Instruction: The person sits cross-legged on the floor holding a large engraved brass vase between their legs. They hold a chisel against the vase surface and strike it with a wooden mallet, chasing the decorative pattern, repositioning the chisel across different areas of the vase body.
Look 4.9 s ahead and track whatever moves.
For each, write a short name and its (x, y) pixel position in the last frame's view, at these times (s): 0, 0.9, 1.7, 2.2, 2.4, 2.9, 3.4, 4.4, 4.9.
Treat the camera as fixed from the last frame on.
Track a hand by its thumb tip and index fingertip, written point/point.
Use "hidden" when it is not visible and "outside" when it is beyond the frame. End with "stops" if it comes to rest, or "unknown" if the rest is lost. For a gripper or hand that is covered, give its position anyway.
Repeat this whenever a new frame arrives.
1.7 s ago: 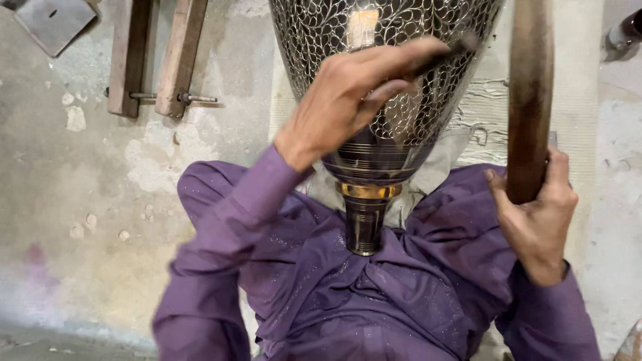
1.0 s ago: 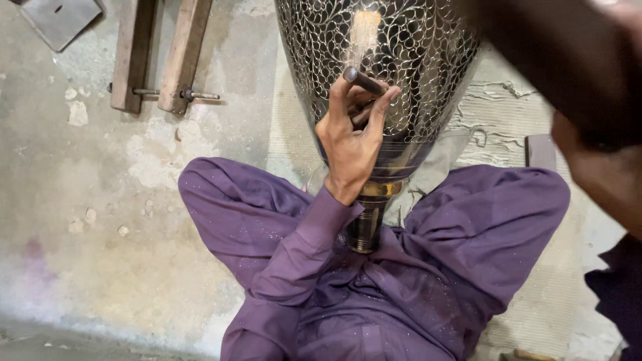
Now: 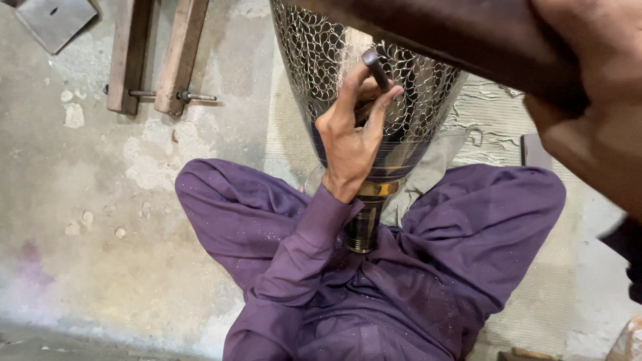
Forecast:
dark metal chisel: (379, 73) (392, 75) (415, 67) (435, 77) (441, 85) (384, 68) (382, 76) (408, 69) (421, 72)
wooden stick mallet: (451, 35) (460, 50) (527, 57) (553, 79) (529, 82) (582, 78) (478, 49) (589, 56) (613, 71)
left hand: (390, 91)/(372, 59) (393, 92)/(383, 56) (407, 97)/(410, 53) (416, 101)/(440, 57) (408, 101)/(452, 64) (391, 94)/(376, 52) (392, 98)/(373, 60) (400, 97)/(400, 54) (407, 102)/(418, 54)
right hand: (524, 85)/(510, 2) (558, 89)/(571, 24) (571, 105)/(588, 58) (565, 127)/(585, 93) (539, 144)/(567, 101) (551, 134)/(600, 81) (546, 102)/(539, 35) (559, 110)/(558, 56) (553, 123)/(560, 76)

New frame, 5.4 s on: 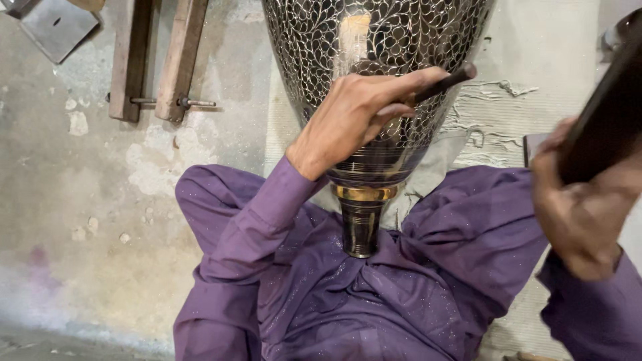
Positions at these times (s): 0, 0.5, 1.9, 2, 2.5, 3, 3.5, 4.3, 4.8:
dark metal chisel: (437, 87) (451, 67) (444, 73) (444, 76) (422, 74) (384, 102) (379, 114) (374, 117) (403, 100)
wooden stick mallet: (607, 110) (573, 133) (599, 143) (599, 148) (508, 154) (503, 102) (461, 99) (420, 90) (492, 72)
left hand: (411, 110)/(440, 66) (419, 93)/(464, 43) (417, 101)/(453, 47) (417, 101)/(456, 52) (401, 102)/(416, 62) (384, 121)/(379, 81) (380, 122)/(371, 93) (381, 124)/(362, 95) (394, 122)/(398, 84)
right hand: (526, 150)/(570, 85) (506, 192)/(532, 179) (516, 177)/(573, 150) (522, 182)/(572, 149) (505, 210)/(534, 171) (550, 165)/(578, 108) (554, 115)/(519, 64) (545, 99)/(505, 46) (565, 111)/(570, 57)

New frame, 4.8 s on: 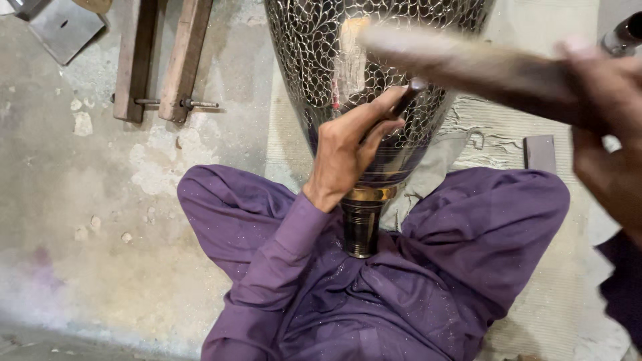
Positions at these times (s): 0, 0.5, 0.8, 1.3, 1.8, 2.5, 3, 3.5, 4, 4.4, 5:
dark metal chisel: (403, 102) (438, 118) (390, 96) (373, 107) (376, 111) (301, 77) (404, 91) (431, 115) (421, 95) (417, 93) (435, 124)
wooden stick mallet: (492, 74) (600, 137) (525, 122) (489, 67) (417, 72) (604, 170) (571, 157) (577, 113) (545, 125) (580, 71) (498, 115)
left hand: (395, 124)/(398, 86) (400, 128)/(448, 98) (387, 115)/(394, 79) (382, 123)/(365, 90) (382, 122)/(369, 91) (320, 99)/(300, 68) (386, 114)/(407, 79) (407, 122)/(449, 98) (399, 114)/(422, 78) (400, 119)/(417, 77) (405, 119)/(449, 107)
right hand: (564, 113)/(568, 60) (534, 167)/(575, 122) (526, 181)/(560, 127) (539, 135)/(560, 63) (541, 105)/(499, 40) (531, 211)/(557, 200) (494, 214)/(507, 212) (490, 181)/(517, 171) (510, 162)/(536, 146) (522, 151)/(554, 133) (493, 182)/(521, 176)

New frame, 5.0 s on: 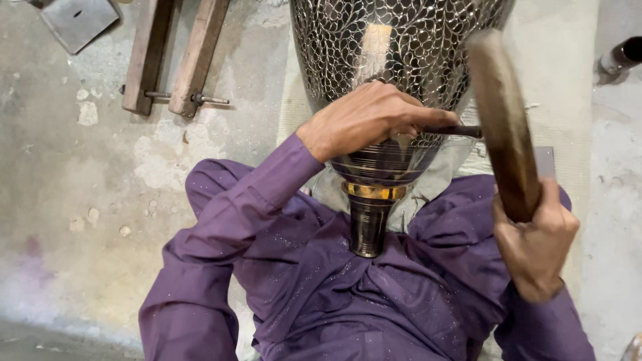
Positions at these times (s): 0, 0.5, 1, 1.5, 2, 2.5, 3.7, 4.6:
dark metal chisel: (445, 129) (446, 125) (444, 115) (367, 55) (378, 69) (399, 76) (387, 91) (444, 85)
wooden stick mallet: (504, 125) (503, 154) (549, 158) (565, 138) (528, 164) (602, 57) (426, 36) (584, 57)
left hand: (415, 124)/(459, 113) (415, 125)/(457, 114) (416, 130)/(454, 99) (377, 87)/(374, 47) (384, 95)/(378, 56) (397, 97)/(394, 59) (399, 106)/(378, 71) (421, 107)/(448, 65)
right hand: (497, 190)/(524, 184) (473, 200)/(493, 203) (529, 183)/(551, 166) (516, 203)/(542, 197) (488, 222)/(499, 217) (542, 114)/(593, 75) (546, 61)/(532, 24) (587, 121)/(600, 91)

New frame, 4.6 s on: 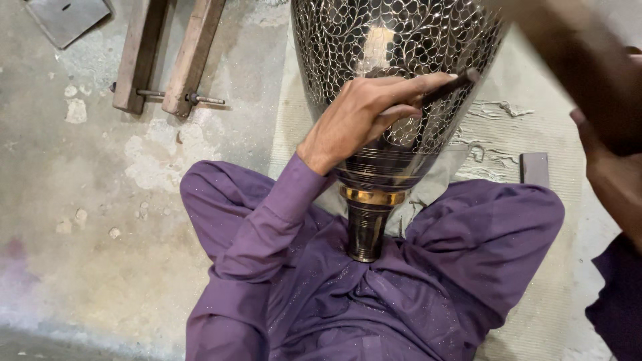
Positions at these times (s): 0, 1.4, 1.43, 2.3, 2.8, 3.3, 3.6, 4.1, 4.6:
dark metal chisel: (442, 90) (387, 91) (387, 90) (422, 105) (427, 109) (420, 107) (407, 112) (385, 122) (398, 116)
wooden stick mallet: (577, 65) (489, 35) (489, 39) (538, 110) (573, 117) (551, 98) (533, 98) (437, 71) (507, 93)
left hand: (419, 112)/(447, 71) (392, 108)/(384, 78) (393, 108)/(384, 77) (406, 127)/(421, 89) (407, 130)/(430, 91) (404, 128)/(418, 90) (397, 130)/(404, 94) (391, 136)/(382, 106) (394, 135)/(396, 100)
right hand: (579, 128)/(591, 99) (534, 80)/(526, 25) (532, 81)/(530, 21) (531, 177)/(568, 136) (532, 156)/(566, 116) (549, 134)/(570, 88) (542, 133)/(550, 86) (538, 143)/(526, 91) (540, 147)/(541, 96)

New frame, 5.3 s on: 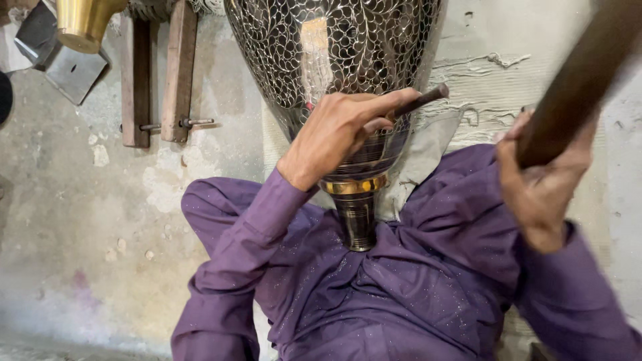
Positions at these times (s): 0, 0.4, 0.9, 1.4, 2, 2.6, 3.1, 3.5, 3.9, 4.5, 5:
dark metal chisel: (415, 103) (425, 123) (401, 86) (413, 91) (402, 90) (368, 101) (412, 106) (415, 107) (416, 104) (400, 102) (356, 109)
wooden stick mallet: (582, 80) (517, 119) (493, 101) (532, 100) (494, 58) (548, 59) (459, 96) (577, 103) (496, 83) (577, 64) (458, 51)
left hand: (379, 121)/(415, 88) (394, 124)/(434, 103) (387, 111)/(404, 67) (389, 112)/(413, 69) (386, 115)/(396, 71) (373, 120)/(363, 84) (384, 123)/(414, 85) (384, 124)/(417, 86) (388, 121)/(416, 84) (377, 123)/(394, 84) (361, 126)/(349, 99)
right hand: (503, 133)/(516, 116) (481, 168)/(514, 149) (477, 169)/(508, 140) (531, 133)/(545, 84) (525, 106)/(541, 51) (522, 108)/(518, 50) (506, 159)/(506, 100) (509, 154)/(546, 115) (515, 147)/(535, 106) (514, 116)/(526, 82) (514, 101)/(475, 49)

